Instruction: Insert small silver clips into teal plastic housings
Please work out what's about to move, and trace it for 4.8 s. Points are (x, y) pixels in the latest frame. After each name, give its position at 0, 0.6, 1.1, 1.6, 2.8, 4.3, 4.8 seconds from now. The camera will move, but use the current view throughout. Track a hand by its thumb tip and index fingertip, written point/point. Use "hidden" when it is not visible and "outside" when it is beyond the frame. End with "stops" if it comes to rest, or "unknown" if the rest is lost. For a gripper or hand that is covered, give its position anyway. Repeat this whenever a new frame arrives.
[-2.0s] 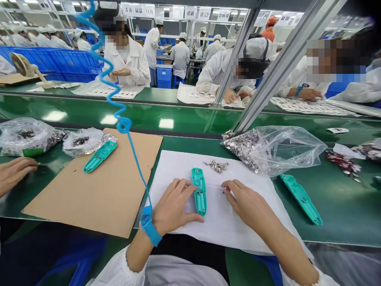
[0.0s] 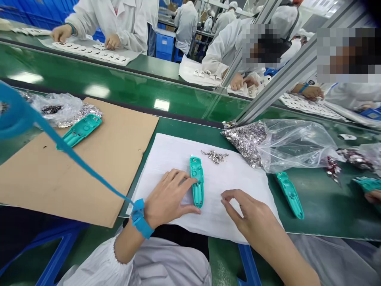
thin pressing stick: hidden (223, 220) hidden hidden hidden (208, 180) (208, 180)
small silver clip: (222, 197) (202, 204) (201, 206) (200, 203) (200, 203) hidden hidden
left hand: (201, 214)/(198, 182) (200, 211)/(196, 183) (201, 212)/(196, 183) (201, 211)/(197, 183) (199, 210)/(197, 184) (198, 199)/(200, 187) (198, 199)/(198, 188)
right hand: (225, 200)/(222, 201) (204, 208)/(202, 208) (205, 211)/(200, 207) (204, 208)/(204, 205) (205, 208)/(201, 203) (216, 156)/(204, 165) (218, 155)/(206, 164)

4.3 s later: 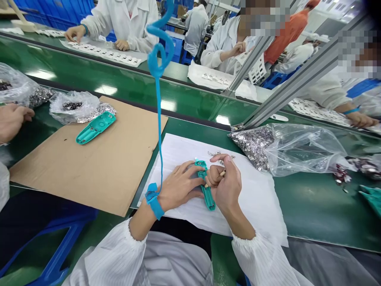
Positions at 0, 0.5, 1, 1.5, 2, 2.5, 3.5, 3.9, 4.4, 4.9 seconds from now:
thin pressing stick: (217, 177) (216, 178) hidden hidden hidden (239, 202) (230, 204) (229, 206) hidden hidden
left hand: (204, 196)/(206, 185) (204, 196)/(205, 186) (204, 195)/(205, 184) (205, 196)/(205, 185) (205, 196)/(204, 185) (206, 201)/(201, 190) (208, 201)/(202, 191) (208, 201)/(203, 191) (206, 201)/(203, 189) (205, 199)/(214, 172)
right hand: (226, 155)/(213, 163) (227, 155)/(215, 162) (221, 159)/(210, 164) (236, 155)/(224, 159) (230, 160)/(220, 165) (258, 181)/(247, 184) (236, 189)/(236, 194) (239, 191)/(237, 195) (217, 190)/(211, 186) (202, 185)/(208, 179)

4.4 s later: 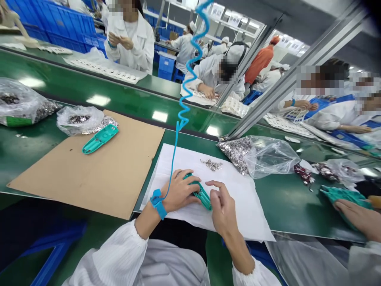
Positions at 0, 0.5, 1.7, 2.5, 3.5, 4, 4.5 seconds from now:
teal plastic housing: hidden (104, 136) (106, 150) (160, 165) (202, 178) (204, 178) (206, 177)
small silver clip: hidden hidden hidden hidden (218, 172) (215, 174) (207, 195)
left hand: (201, 200)/(198, 191) (200, 198)/(207, 174) (100, 164)/(90, 155) (156, 177)/(149, 175) (191, 201)/(198, 179) (199, 203)/(201, 176) (205, 203)/(205, 177)
right hand: (209, 190)/(205, 187) (197, 187)/(202, 182) (214, 168)/(211, 168) (223, 171)/(216, 169) (223, 172)/(214, 171) (220, 174)/(216, 177) (212, 195)/(211, 201)

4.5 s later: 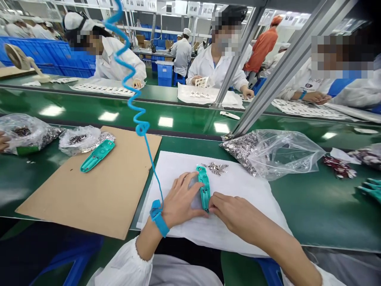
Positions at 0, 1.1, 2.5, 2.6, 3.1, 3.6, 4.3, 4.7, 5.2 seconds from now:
teal plastic housing: (204, 188) (202, 187) (196, 187) stops
thin pressing stick: hidden hidden hidden hidden hidden hidden (227, 213) (224, 215) (219, 201)
left hand: (209, 217)/(206, 187) (211, 218)/(205, 187) (206, 215)/(201, 192) stops
right hand: (216, 208)/(215, 214) (214, 213)/(208, 211) (215, 207)/(210, 208) (216, 207)/(211, 208) (212, 211)/(210, 211) (210, 210)/(208, 214) (206, 207)/(210, 215) (205, 208)/(209, 212) (209, 211)/(209, 211)

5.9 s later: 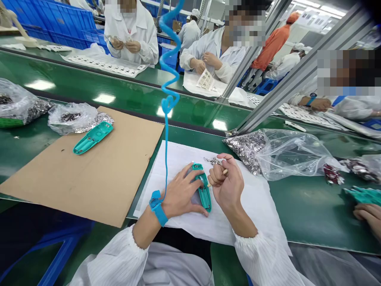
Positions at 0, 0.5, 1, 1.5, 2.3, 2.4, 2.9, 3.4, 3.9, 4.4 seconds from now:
thin pressing stick: (217, 177) (214, 180) (215, 182) (213, 183) (225, 193) (226, 195) (235, 202) (226, 202) (222, 203) (221, 207)
left hand: (211, 220)/(203, 189) (211, 219)/(204, 189) (211, 219)/(204, 189) (208, 208)/(203, 190) (205, 205)/(200, 191) (205, 204)/(200, 190) (210, 212)/(202, 192) (208, 207)/(202, 192) stops
right hand: (222, 159)/(221, 160) (218, 164)/(218, 164) (222, 165)/(223, 171) (219, 165)/(218, 168) (210, 172)/(212, 178) (208, 172)/(210, 178) (245, 185)/(242, 181) (234, 189)/(231, 186) (226, 189)/(224, 194) (231, 193)/(228, 201)

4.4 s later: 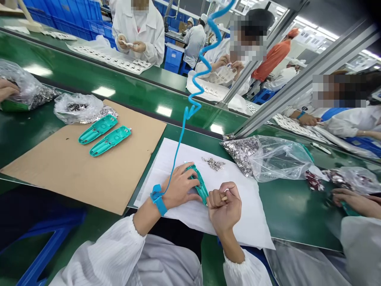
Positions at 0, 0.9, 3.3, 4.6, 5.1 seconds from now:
teal plastic housing: (199, 184) (200, 183) (288, 204) hidden hidden
teal plastic housing: (111, 141) (111, 141) (112, 141) (200, 179) (200, 179)
thin pressing stick: (217, 201) hidden (225, 168) hidden hidden
left hand: (203, 201)/(199, 188) (198, 192)/(203, 183) (114, 150)/(102, 143) (201, 206)/(202, 183) (202, 206)/(200, 181)
right hand: (226, 189)/(223, 196) (200, 190)/(202, 184) (224, 165)/(218, 166) (212, 201)/(203, 200) (205, 198)/(201, 203)

